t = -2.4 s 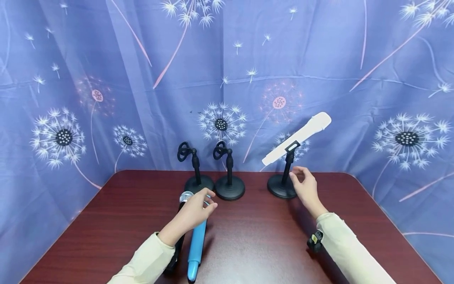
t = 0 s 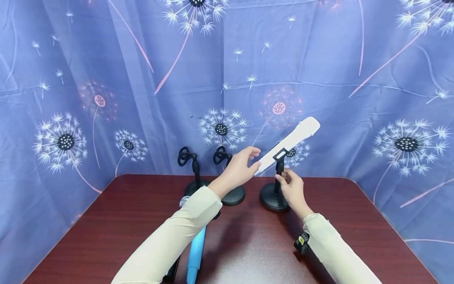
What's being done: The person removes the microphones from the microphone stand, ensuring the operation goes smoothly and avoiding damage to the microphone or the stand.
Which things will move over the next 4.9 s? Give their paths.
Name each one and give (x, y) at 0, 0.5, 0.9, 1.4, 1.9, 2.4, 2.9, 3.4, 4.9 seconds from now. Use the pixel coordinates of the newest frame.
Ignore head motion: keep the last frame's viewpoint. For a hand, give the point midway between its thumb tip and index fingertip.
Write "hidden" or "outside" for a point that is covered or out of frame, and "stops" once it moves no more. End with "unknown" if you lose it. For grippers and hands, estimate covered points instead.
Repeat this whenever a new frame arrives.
white microphone: (287, 145) (274, 146) (264, 148) (256, 151) (255, 153) (257, 154) (254, 155) (252, 154) (251, 158)
black microphone stand with clamp clip: (278, 179) (266, 185) (260, 188) (257, 189) stops
right hand: (279, 173) (266, 178) (260, 181) (255, 184) (253, 185) (255, 185) (253, 185) (253, 186) (256, 188)

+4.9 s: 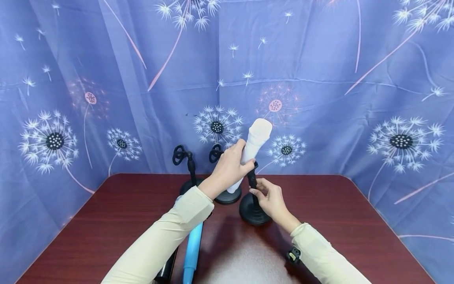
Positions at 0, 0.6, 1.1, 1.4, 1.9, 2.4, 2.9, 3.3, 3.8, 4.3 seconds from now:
white microphone: (248, 157) (247, 159) (241, 169) (236, 178) (234, 194) (231, 203) (226, 213) (223, 219) (219, 229) (217, 236)
black microphone stand with clamp clip: (254, 189) (255, 189) (260, 186) (260, 186) (262, 182) stops
left hand: (253, 156) (253, 156) (247, 164) (242, 171) (239, 185) (236, 194) (230, 201) (227, 207) (223, 212) (222, 221)
right hand: (252, 187) (253, 188) (259, 183) (261, 182) (262, 178) stops

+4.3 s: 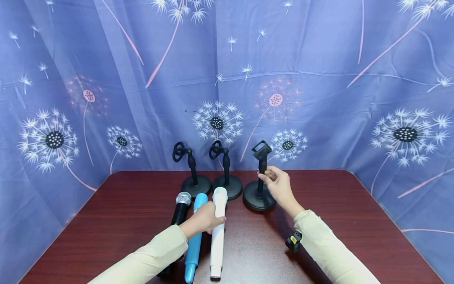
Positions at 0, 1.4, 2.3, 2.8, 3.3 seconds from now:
left hand: (223, 217) (220, 217) (220, 211) stops

